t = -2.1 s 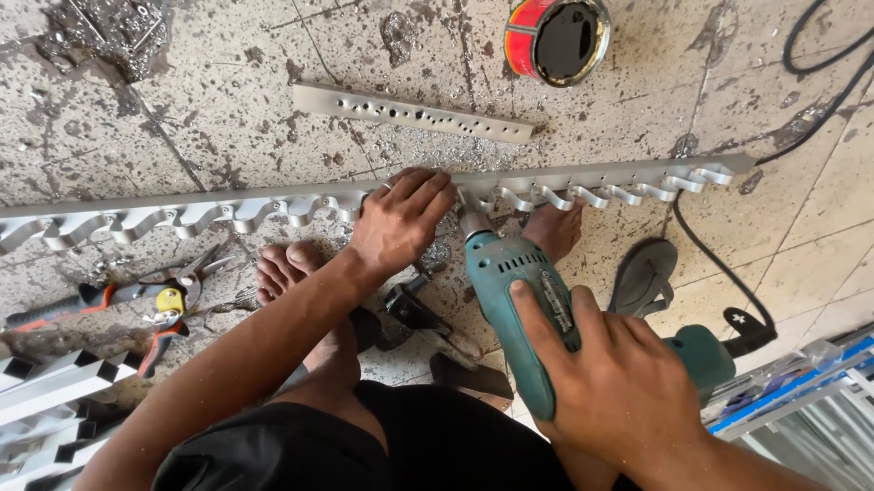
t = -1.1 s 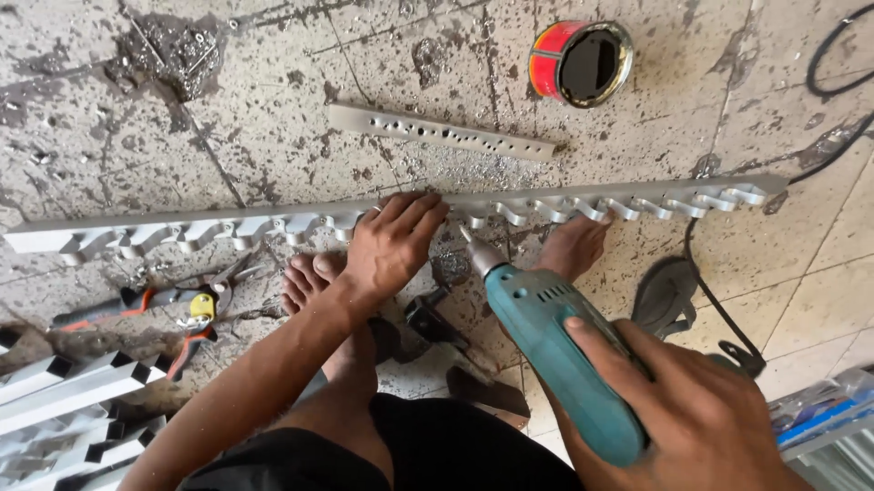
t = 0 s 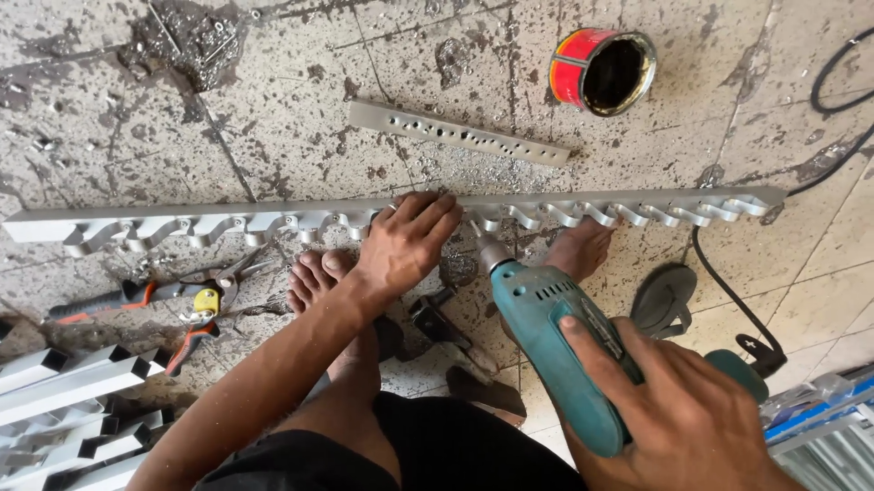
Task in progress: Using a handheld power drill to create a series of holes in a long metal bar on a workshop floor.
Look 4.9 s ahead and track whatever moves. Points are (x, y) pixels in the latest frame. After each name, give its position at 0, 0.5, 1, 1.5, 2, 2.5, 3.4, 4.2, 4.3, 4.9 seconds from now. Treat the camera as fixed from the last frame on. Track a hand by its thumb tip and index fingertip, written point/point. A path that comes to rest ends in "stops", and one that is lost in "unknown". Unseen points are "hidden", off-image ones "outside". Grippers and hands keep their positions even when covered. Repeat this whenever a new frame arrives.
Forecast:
teal corded power drill: (567, 344) (562, 338) (529, 354) (538, 348) (577, 354) (654, 367) (708, 303) (717, 260) (721, 259) (633, 373)
left hand: (432, 226)/(458, 205) (430, 228)/(458, 206) (437, 229)/(459, 207) (433, 228)/(460, 206) (429, 228)/(459, 207) (448, 219)/(467, 206) (327, 315)/(310, 264) (328, 312)/(301, 266) (325, 313)/(295, 265) (317, 288)/(293, 263)
right hand: (572, 416)/(567, 326) (573, 404)/(563, 320) (520, 373)/(497, 336) (508, 402)/(519, 314) (584, 398)/(586, 320) (653, 416)/(671, 332) (703, 371)/(755, 277) (720, 335)/(773, 234) (718, 334)/(773, 237) (653, 434)/(660, 345)

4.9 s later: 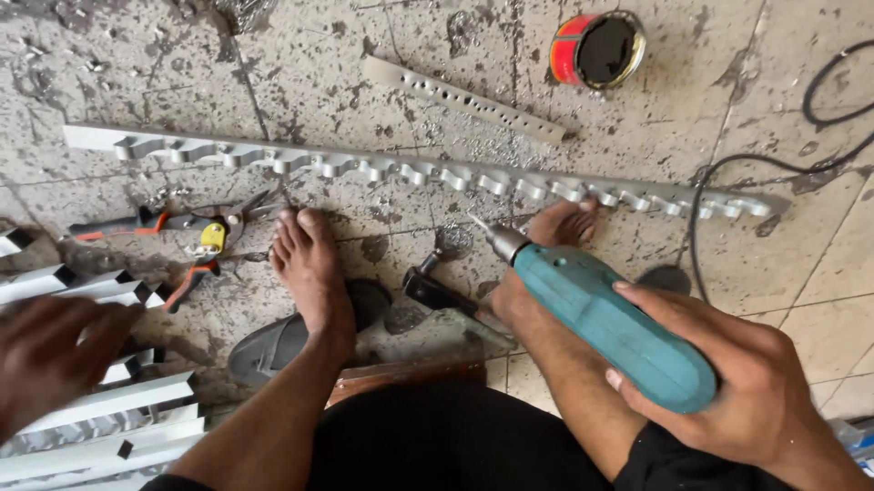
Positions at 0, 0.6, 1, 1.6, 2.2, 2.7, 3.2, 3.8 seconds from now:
teal corded power drill: (604, 316) (632, 306) (614, 296) (597, 271) (589, 273) (572, 254) (569, 254) (622, 286)
long aluminium bar with wavy strip: (421, 169) (470, 174) (478, 176) (463, 172) (459, 174) (459, 174) (453, 173) (471, 172)
left hand: (318, 238)/(298, 209) (445, 186)/(461, 175) (464, 190)/(486, 172) (471, 193)/(500, 174) (476, 202)/(497, 178) (474, 206)/(499, 180) (478, 205)/(500, 179) (471, 183)/(501, 174)
right hand: (619, 379)/(630, 286) (644, 358)/(657, 280) (628, 340)/(637, 274) (605, 319)/(618, 251) (600, 327)/(602, 249) (579, 289)/(547, 242) (572, 300)/(554, 236) (628, 333)/(640, 266)

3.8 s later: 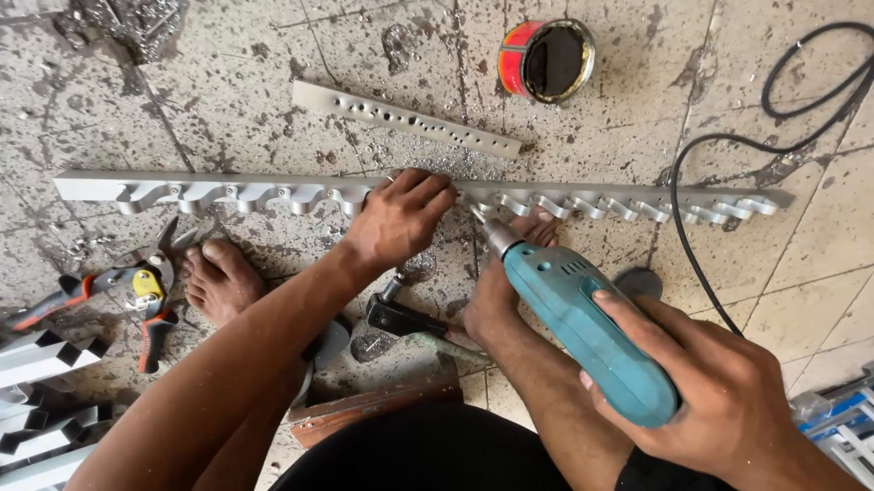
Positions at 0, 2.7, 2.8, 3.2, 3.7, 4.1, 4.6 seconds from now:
teal corded power drill: (584, 321) hidden hidden (563, 305) (560, 302) (602, 327) (563, 327)
long aluminium bar with wavy strip: (423, 196) (487, 194) (489, 194) (485, 199) (484, 197) (489, 199) (477, 197)
left hand: (428, 203)/(458, 193) (474, 199)/(481, 204) (473, 199)/(482, 205) (454, 230)/(487, 191) (452, 227)/(486, 196) (464, 224)/(490, 196) (426, 214)/(445, 191)

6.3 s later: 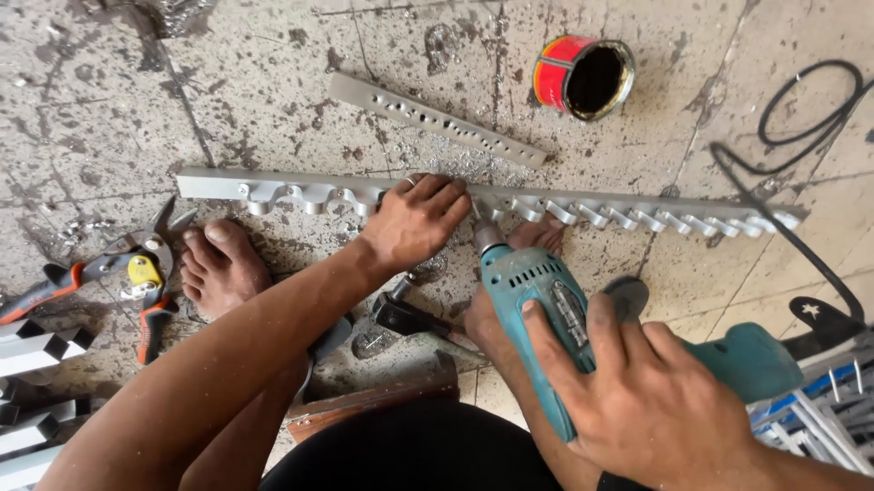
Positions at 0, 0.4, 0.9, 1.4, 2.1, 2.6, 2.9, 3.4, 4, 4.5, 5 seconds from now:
teal corded power drill: (549, 325) (550, 318) (591, 332) (588, 318) (590, 326) (607, 341) (578, 325) (564, 315) (539, 317) (536, 308) (546, 327)
long aluminium bar with wavy strip: (494, 203) (492, 200) (495, 200) (495, 199) (493, 198) (528, 206) (529, 205) (523, 206) (524, 208) (518, 203) (524, 209)
left hand: (455, 223)/(467, 198) (456, 219)/(469, 196) (446, 216)/(469, 196) (443, 216)/(464, 191) (421, 221)/(453, 176) (437, 208)/(448, 197) (446, 208)/(460, 197) (446, 211)/(459, 197) (447, 223)/(459, 203) (446, 220)/(463, 203) (434, 214)/(465, 201)
right hand: (552, 378)/(533, 305) (556, 363)/(531, 299) (599, 375)/(602, 303) (594, 364)/(609, 299) (596, 371)/(600, 296) (611, 392)/(624, 315) (587, 369)/(597, 304) (571, 364)/(578, 294) (557, 349)/(512, 302) (553, 345)/(511, 290) (563, 383)/(518, 302)

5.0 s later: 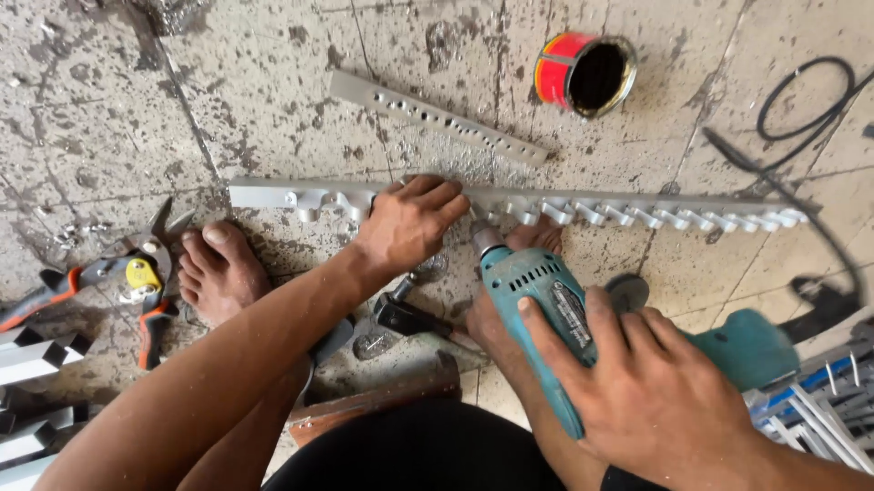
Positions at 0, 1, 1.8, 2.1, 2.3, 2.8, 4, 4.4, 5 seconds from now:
teal corded power drill: (553, 325) (606, 257) (592, 198) (595, 191) (595, 187) (598, 187) (600, 199) (603, 207) (701, 269)
left hand: (436, 211)/(467, 198) (361, 103)/(379, 77) (361, 104)/(374, 84) (354, 108)/(368, 83) (352, 109)/(368, 82) (347, 110)/(362, 85) (344, 106)/(359, 89) (344, 108)/(358, 91) (357, 93)/(361, 73)
right hand: (571, 381)/(525, 300) (610, 321)/(642, 233) (617, 234)/(607, 169) (624, 214)/(603, 175) (623, 208)/(601, 178) (629, 209)/(604, 177) (627, 231)/(606, 192) (629, 242)/(610, 185) (737, 310)/(714, 258)

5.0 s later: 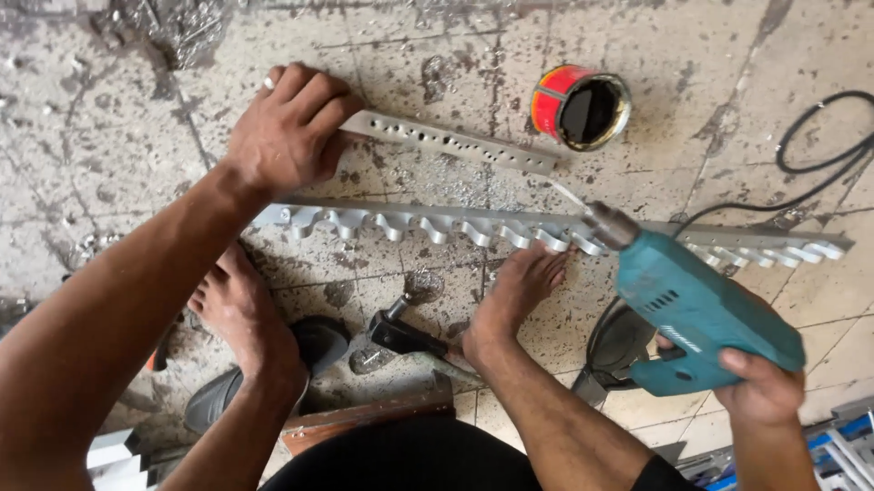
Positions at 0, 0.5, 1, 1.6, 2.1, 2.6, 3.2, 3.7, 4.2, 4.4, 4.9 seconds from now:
teal corded power drill: (696, 307) (665, 300) (605, 277) (599, 250) (603, 248) (605, 249) (676, 284) (615, 258) (599, 247) (609, 248) (610, 251)
short metal bar with drilled holes: (444, 140) (441, 161) (460, 168) (457, 169) (456, 169) (457, 171) (462, 163) stops
left hand: (354, 126)/(358, 108) (344, 144)/(367, 152) (395, 161)/(405, 140) (387, 143)/(405, 142) (378, 146)/(402, 142) (376, 147)/(399, 143) (374, 144)/(395, 138) (381, 140)/(399, 138) (385, 141)/(399, 139) (384, 142)/(396, 138) (380, 145)/(394, 139)
right hand: (733, 352)/(711, 295) (684, 361)/(700, 278) (612, 340)/(638, 257) (628, 289)/(621, 227) (634, 269)/(614, 235) (638, 278)/(616, 239) (712, 317)/(689, 270) (642, 306)/(644, 237) (622, 291)/(623, 226) (631, 287)/(625, 225) (633, 289)/(633, 226)

